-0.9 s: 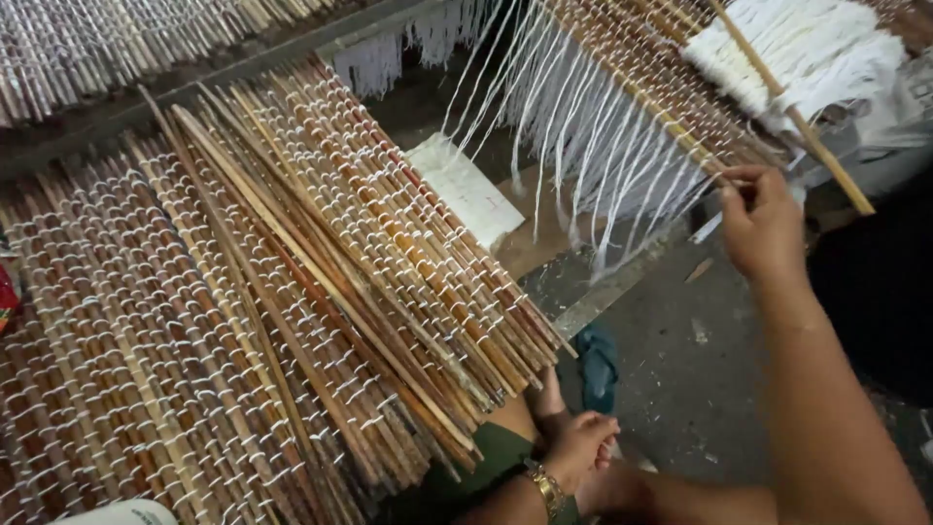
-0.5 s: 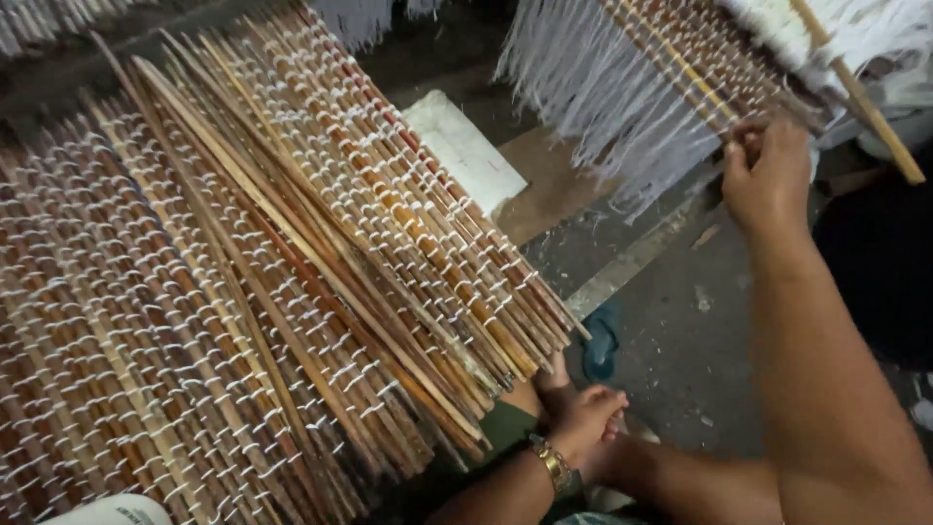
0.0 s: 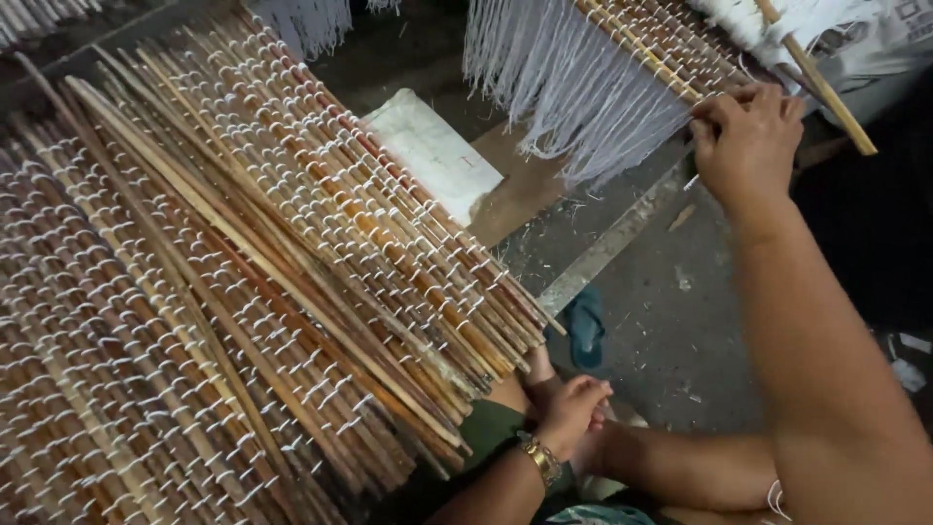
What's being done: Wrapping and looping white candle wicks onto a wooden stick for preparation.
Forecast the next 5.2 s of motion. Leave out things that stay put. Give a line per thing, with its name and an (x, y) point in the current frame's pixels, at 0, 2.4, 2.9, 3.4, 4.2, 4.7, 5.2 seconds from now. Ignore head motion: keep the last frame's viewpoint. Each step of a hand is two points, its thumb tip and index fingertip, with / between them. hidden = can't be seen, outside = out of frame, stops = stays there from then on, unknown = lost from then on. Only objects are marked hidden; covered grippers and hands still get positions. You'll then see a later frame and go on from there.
bare wooden stick for wicks: (813, 73) hidden hidden (902, 438) outside outside outside
wooden stick strung with wicks: (641, 52) (820, 123) stops
thick bundle of white wicks: (780, 32) hidden hidden (921, 521) outside outside outside
small bunch of white wicks: hidden (714, 327) (717, 340) (870, 414) hidden hidden hidden
left hand: (607, 384)/(607, 392) (724, 310)/(739, 265) (720, 315)/(747, 272) (908, 448)/outside (887, 510)/(880, 456) (856, 444)/(858, 448) outside

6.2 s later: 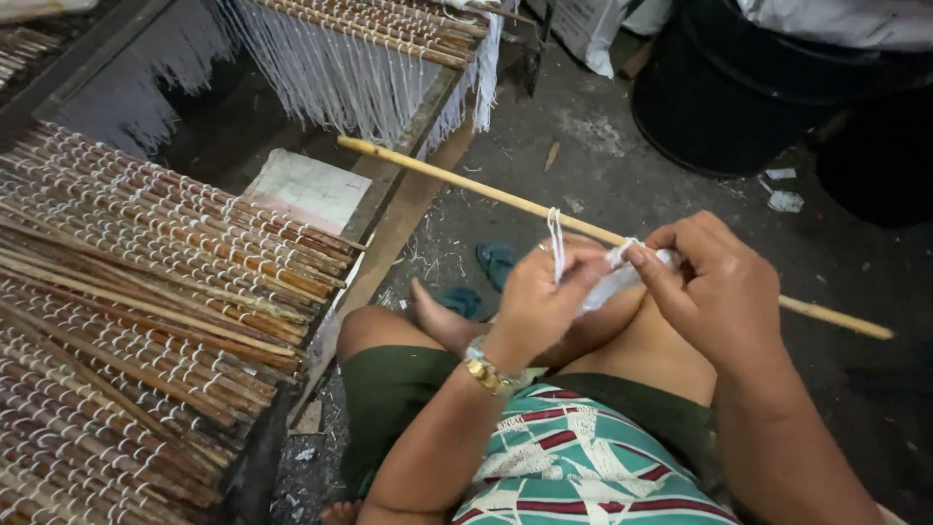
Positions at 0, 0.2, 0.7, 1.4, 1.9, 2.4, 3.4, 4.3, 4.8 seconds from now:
bare wooden stick for wicks: (612, 238) (631, 241) (615, 243) (649, 240) (642, 240) (632, 237) (689, 103) (587, 226) (593, 228)
thick bundle of white wicks: (615, 280) (606, 298) (628, 323) (622, 290) (619, 291) (622, 303) (695, 195) (658, 285) (634, 302)
left hand: (601, 261)/(612, 262) (569, 240)/(590, 245) (596, 256)/(605, 258) (556, 242)/(570, 238) (527, 220)/(543, 246) (440, 201)/(446, 206) (487, 263)/(490, 272) (646, 285)/(653, 275) (588, 243)/(611, 253)
right hand: (636, 249)/(648, 256) (642, 248)/(657, 256) (630, 257)/(660, 267) (659, 247)/(652, 231) (653, 252)/(646, 238) (663, 252)/(663, 246) (752, 127)/(755, 129) (663, 278)/(674, 261) (669, 269)/(683, 266)

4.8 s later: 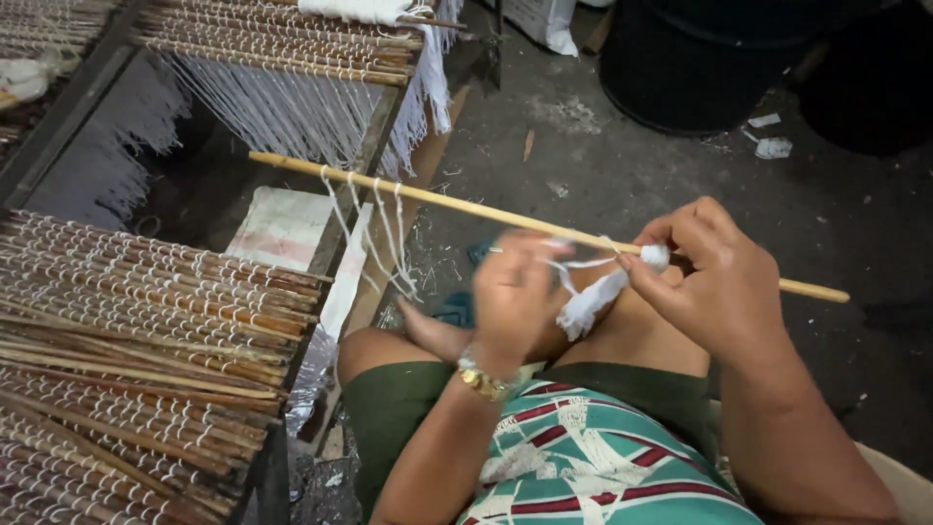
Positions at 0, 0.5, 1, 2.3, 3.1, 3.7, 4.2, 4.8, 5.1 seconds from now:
bare wooden stick for wicks: (548, 227) (519, 228) (512, 226) (557, 233) (561, 224) (592, 101) (570, 148) (490, 162) (477, 157)
thick bundle of white wicks: (601, 295) (592, 289) (598, 289) (604, 290) (573, 283) (649, 233) (627, 198) (645, 280) (647, 254)
left hand: (542, 246)/(567, 251) (564, 249)/(566, 236) (571, 260)/(588, 257) (521, 247)/(545, 243) (431, 217)/(442, 223) (420, 242)/(447, 270) (596, 233)/(612, 228) (650, 254)/(655, 252) (588, 258)/(593, 225)
right hand: (628, 256)/(643, 251) (644, 241)/(618, 244) (646, 260)/(623, 240) (642, 253)/(627, 238) (619, 245)/(609, 226) (716, 129)/(708, 126) (698, 183)/(670, 155) (691, 234)/(686, 224) (689, 236)/(676, 222)

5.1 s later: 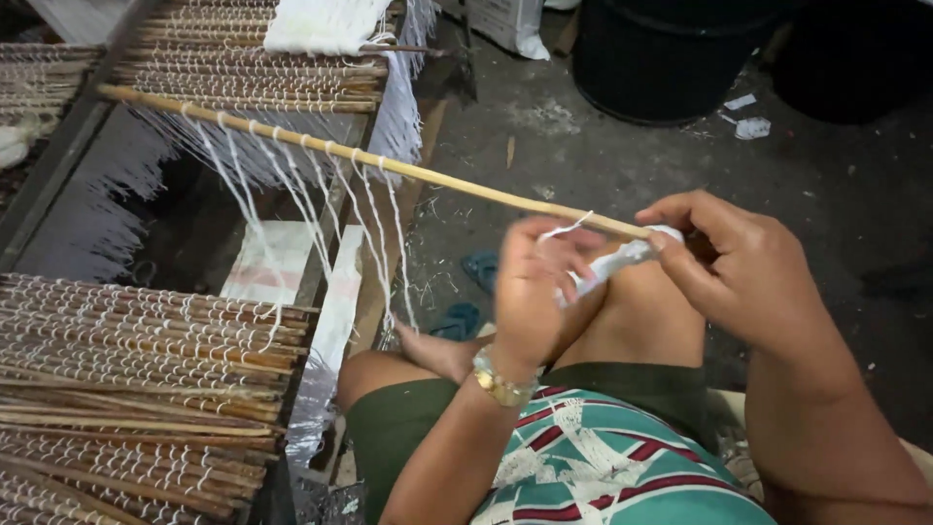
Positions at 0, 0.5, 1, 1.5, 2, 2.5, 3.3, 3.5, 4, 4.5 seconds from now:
bare wooden stick for wicks: (445, 181) (436, 197) (436, 203) (421, 209) (422, 198) (428, 211) (433, 207) (445, 217) (443, 210) (452, 208)
thick bundle of white wicks: (620, 260) (589, 305) (597, 282) (594, 300) (591, 292) (606, 279) (597, 293) (593, 289) (597, 279) (609, 292)
left hand: (563, 268)/(563, 236) (534, 234)/(551, 225) (546, 243)/(572, 241) (526, 249)/(542, 230) (544, 257)/(545, 240) (590, 264)/(585, 268) (542, 252)/(555, 249) (536, 255)/(547, 249) (543, 242)/(532, 247) (546, 246)/(531, 241)
right hand: (658, 238)/(644, 225) (641, 251)/(634, 236) (642, 247)/(626, 232) (617, 253)/(637, 250) (629, 248)/(636, 240) (608, 260)/(636, 247) (619, 242)/(640, 245) (623, 241)/(641, 239) (633, 236)/(646, 235) (633, 233)/(645, 225)

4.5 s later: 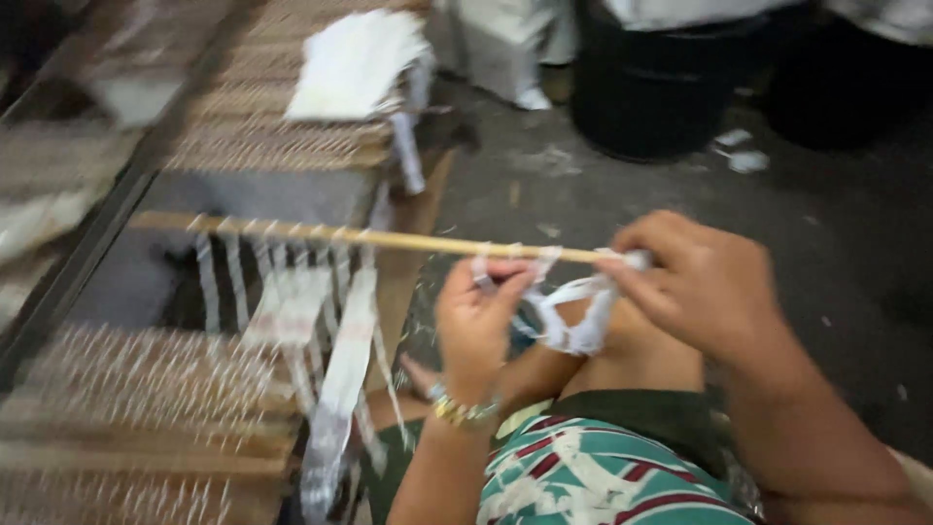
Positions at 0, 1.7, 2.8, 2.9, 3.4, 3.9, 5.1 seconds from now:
bare wooden stick for wicks: (445, 245) (521, 132) (367, 229) (359, 226) (338, 224) (368, 222) (344, 232)
thick bundle of white wicks: (590, 314) (665, 207) (588, 298) (587, 304) (589, 333) (612, 320) (585, 318)
left hand: (529, 275)/(516, 270) (556, 279)/(572, 330) (542, 262)/(561, 257) (519, 263)/(538, 259) (580, 283)/(586, 274) (531, 270)/(545, 275) (488, 267)/(518, 286)
right hand: (606, 259)/(617, 252) (696, 137)/(695, 131) (620, 253)/(620, 242) (616, 252)/(618, 240) (607, 262)/(607, 248) (630, 251)/(623, 248) (616, 253)/(621, 253)

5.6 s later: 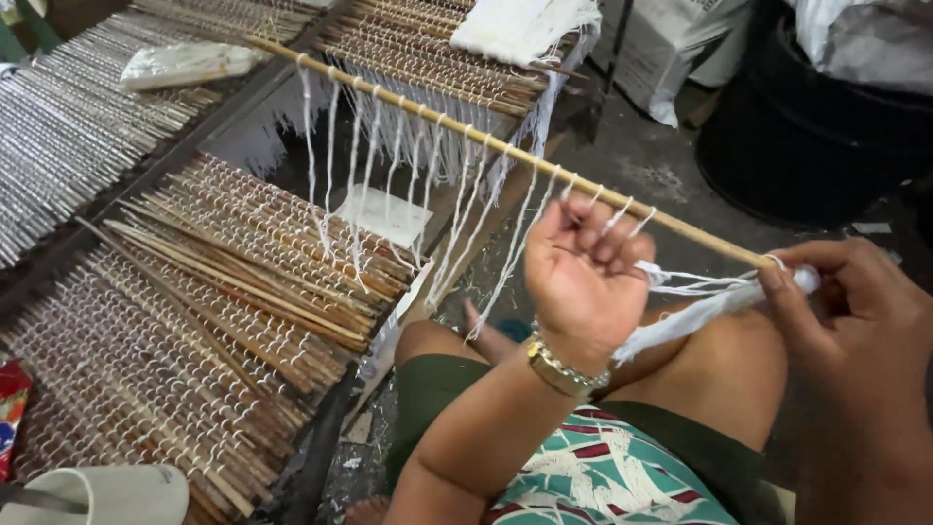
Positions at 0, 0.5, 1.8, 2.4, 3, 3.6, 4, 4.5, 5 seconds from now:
bare wooden stick for wicks: (525, 157) (660, 66) (507, 160) (494, 125) (482, 154) (430, 126) (447, 101) (454, 102) (441, 98)
thick bundle of white wicks: (703, 312) (781, 288) (715, 314) (703, 326) (682, 303) (699, 378) (746, 376) stops
left hand: (562, 203)/(576, 218) (532, 289)/(549, 309) (698, 266)/(714, 270) (729, 294)/(731, 279) (669, 248)/(683, 239) (552, 166)/(566, 161) (653, 206)/(667, 197) (636, 211)/(666, 203) (639, 222)/(641, 218)
right hand: (772, 269)/(777, 263) (904, 166)/(901, 172) (757, 275)/(755, 253) (780, 261)/(749, 248) (732, 277)/(726, 262) (788, 387)/(789, 381) (747, 240)/(726, 214) (740, 227)/(711, 196) (739, 224)/(714, 197)

